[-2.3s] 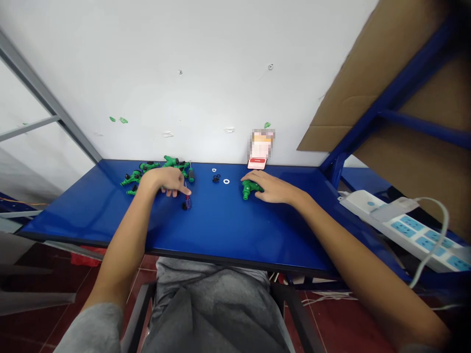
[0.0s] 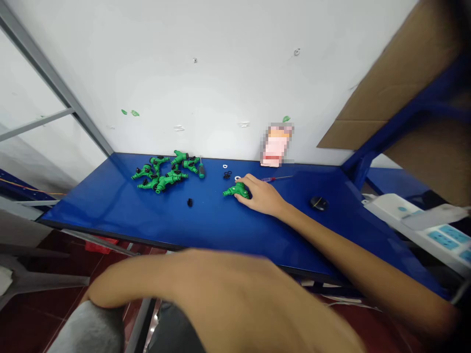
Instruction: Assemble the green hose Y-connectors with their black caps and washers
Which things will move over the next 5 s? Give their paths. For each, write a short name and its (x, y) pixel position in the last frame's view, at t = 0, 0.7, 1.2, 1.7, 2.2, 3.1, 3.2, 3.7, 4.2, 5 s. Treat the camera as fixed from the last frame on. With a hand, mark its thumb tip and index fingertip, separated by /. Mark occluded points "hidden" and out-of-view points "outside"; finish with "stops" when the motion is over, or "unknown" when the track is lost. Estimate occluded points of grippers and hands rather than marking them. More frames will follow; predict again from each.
green hose Y-connector: (238, 189) (245, 189) (243, 190) (240, 190) (239, 189) (240, 189) (240, 189) (253, 191) (261, 193) (261, 193)
small black plug: (190, 202) (222, 175) (212, 178) (221, 186) stops
black threaded cap: hidden hidden hidden hidden hidden hidden (182, 178) (221, 184) (243, 182) (254, 174)
left hand: (248, 298)/(252, 286) (222, 183)/(223, 179) (221, 186)/(218, 179) (164, 161)/(167, 163) (168, 172)/(166, 174) (182, 188)/(187, 181) (182, 186)/(186, 181) (221, 189)/(224, 183) (248, 190)/(245, 184) (239, 179)/(238, 179)
right hand: (237, 195)/(235, 183) (240, 196)/(242, 189) (242, 200)/(238, 186) (241, 197)/(238, 185) (239, 196)/(238, 186) (240, 196)/(238, 186) (240, 197)/(238, 187) (258, 196)/(243, 183) (244, 185)/(242, 186) (254, 175)/(253, 175)

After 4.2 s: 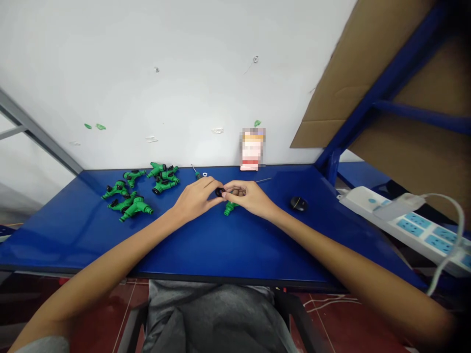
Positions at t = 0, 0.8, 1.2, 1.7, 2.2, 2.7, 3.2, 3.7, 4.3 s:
black threaded cap: (220, 191) (230, 181) (226, 184) (223, 187) (225, 183) (230, 180) (227, 183) stops
large white washer: hidden hidden (214, 182) (219, 188) (213, 192) (213, 192) (213, 192) hidden hidden
small white washer: (205, 175) (205, 175) (205, 175) (205, 175) (206, 174) (208, 173) (224, 183) (228, 185) hidden
left hand: (226, 199)/(223, 193) (218, 187)/(218, 187) (212, 182)/(213, 183) (217, 188)/(216, 190) (209, 180)/(212, 179) (209, 177)/(209, 176) (227, 182)/(225, 182) (230, 183)/(225, 178) (229, 187)/(228, 184)
right hand: (220, 195)/(220, 196) (229, 183)/(231, 183) (226, 185)/(224, 190) (221, 193)/(220, 191) (225, 185)/(225, 186) (229, 182)/(227, 183) (226, 186)/(227, 188) (227, 187)/(226, 186) (227, 191)/(227, 190)

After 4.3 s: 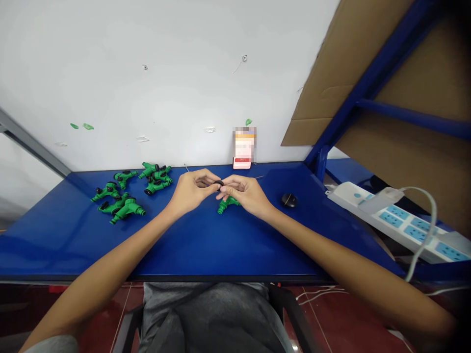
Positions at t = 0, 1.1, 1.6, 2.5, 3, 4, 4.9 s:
black threaded cap: (220, 183) (219, 181) (217, 182) (217, 186) (220, 184) (217, 193) (221, 190)
left hand: (221, 186)/(220, 183) (219, 182)/(220, 179) (217, 183)/(218, 181) (217, 189)/(217, 187) (220, 190)/(224, 183) (189, 178)/(188, 182) (180, 181)/(180, 173)

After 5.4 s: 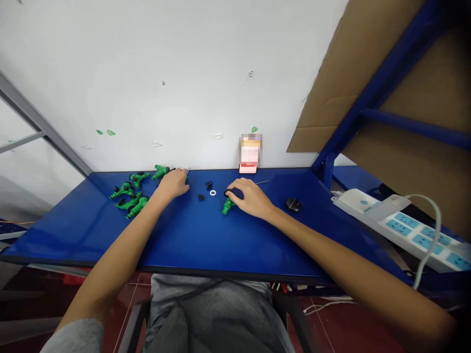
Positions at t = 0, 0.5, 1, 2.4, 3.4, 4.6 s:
green hose Y-connector: (230, 202) (232, 203) (232, 204) (228, 204) (228, 204) (226, 192)
green and black screwdriver: (187, 178) (252, 165) (279, 180) (265, 180) stops
black threaded cap: (227, 192) hidden hidden (213, 201) stops
left hand: (187, 186)/(186, 179) (240, 171)/(247, 166) (271, 172)/(273, 171) (199, 196)/(204, 194) (213, 194)/(218, 183) (213, 184)/(212, 185)
right hand: (228, 193)/(228, 194) (226, 197)/(223, 196) (229, 194)/(224, 191) (217, 196)/(210, 194) (219, 192)/(218, 192) (229, 197)/(228, 190)

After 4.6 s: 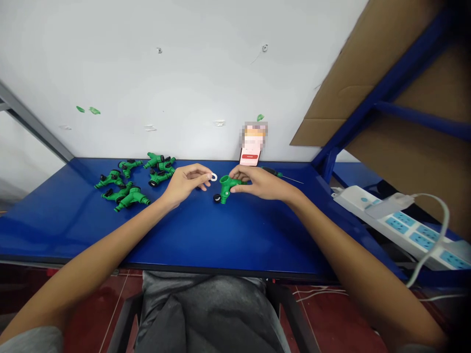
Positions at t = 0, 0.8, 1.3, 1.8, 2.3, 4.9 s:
green hose Y-connector: (228, 184) (227, 179) (225, 180) (222, 181) (224, 174) (207, 166)
large white washer: (213, 177) (217, 181) (216, 182) (215, 184) (217, 175) (206, 164)
left hand: (214, 176)/(212, 176) (217, 179)/(214, 179) (220, 182)/(214, 180) (219, 189)/(212, 182) (215, 177)/(212, 176) (211, 172)/(208, 164)
right hand: (230, 190)/(229, 182) (222, 185)/(219, 180) (221, 186)/(217, 181) (220, 187)/(215, 182) (222, 180)/(218, 173) unknown

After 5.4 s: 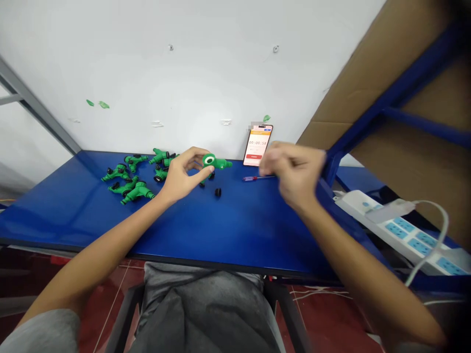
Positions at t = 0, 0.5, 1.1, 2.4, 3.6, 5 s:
green hose Y-connector: (213, 162) (226, 178) (228, 180) (228, 182) stops
large white washer: (209, 159) (223, 176) (224, 179) (229, 182) hidden hidden
left hand: (215, 168)/(211, 160) (217, 176)/(217, 169) (202, 186)/(206, 186) (205, 187)/(206, 185) (204, 178)/(211, 178) (211, 196)/(213, 190)
right hand: (250, 163)/(251, 169) (225, 184)/(230, 176) (227, 186)/(220, 177) (229, 187)/(222, 179) (231, 180)/(230, 177) (270, 168)/(260, 168)

